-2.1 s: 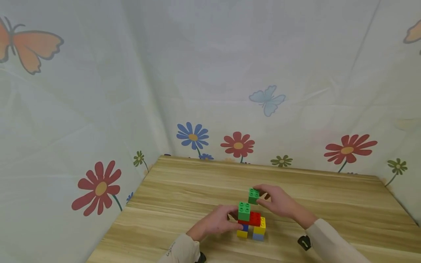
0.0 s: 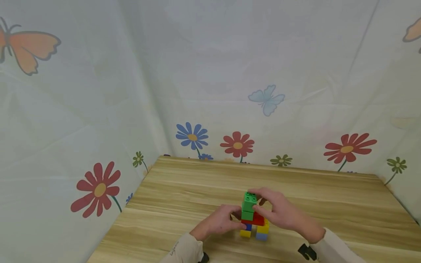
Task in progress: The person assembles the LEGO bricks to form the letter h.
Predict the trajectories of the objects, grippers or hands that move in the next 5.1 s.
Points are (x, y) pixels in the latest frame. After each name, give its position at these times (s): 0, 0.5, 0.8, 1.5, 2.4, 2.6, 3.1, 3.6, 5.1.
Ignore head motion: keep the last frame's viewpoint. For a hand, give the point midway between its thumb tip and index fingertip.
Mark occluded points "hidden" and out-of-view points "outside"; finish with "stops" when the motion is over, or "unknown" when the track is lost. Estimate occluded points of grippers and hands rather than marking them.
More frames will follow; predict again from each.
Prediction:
green square LEGO brick: (249, 202) (249, 202) (249, 202) (248, 202) (248, 203) (248, 202) (248, 202) (248, 202) (251, 186)
multicolored LEGO brick assembly: (254, 221) (254, 222) (254, 222) (253, 222) (253, 223) (253, 222) (253, 222) (253, 221) (255, 212)
left hand: (242, 219) (242, 219) (242, 219) (243, 219) (242, 219) (242, 219) (243, 219) (244, 219) (245, 210)
right hand: (245, 198) (243, 201) (243, 202) (242, 203) (242, 204) (241, 204) (242, 203) (249, 204) (257, 213)

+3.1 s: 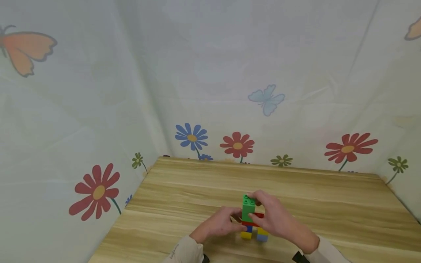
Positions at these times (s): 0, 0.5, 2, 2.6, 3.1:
green square LEGO brick: (249, 204) (249, 203) (251, 187) (249, 187) hidden
multicolored LEGO brick assembly: (253, 224) (254, 223) (255, 213) (254, 211) hidden
left hand: (244, 220) (244, 220) (246, 212) (244, 211) unknown
right hand: (242, 205) (249, 205) (258, 214) (257, 212) unknown

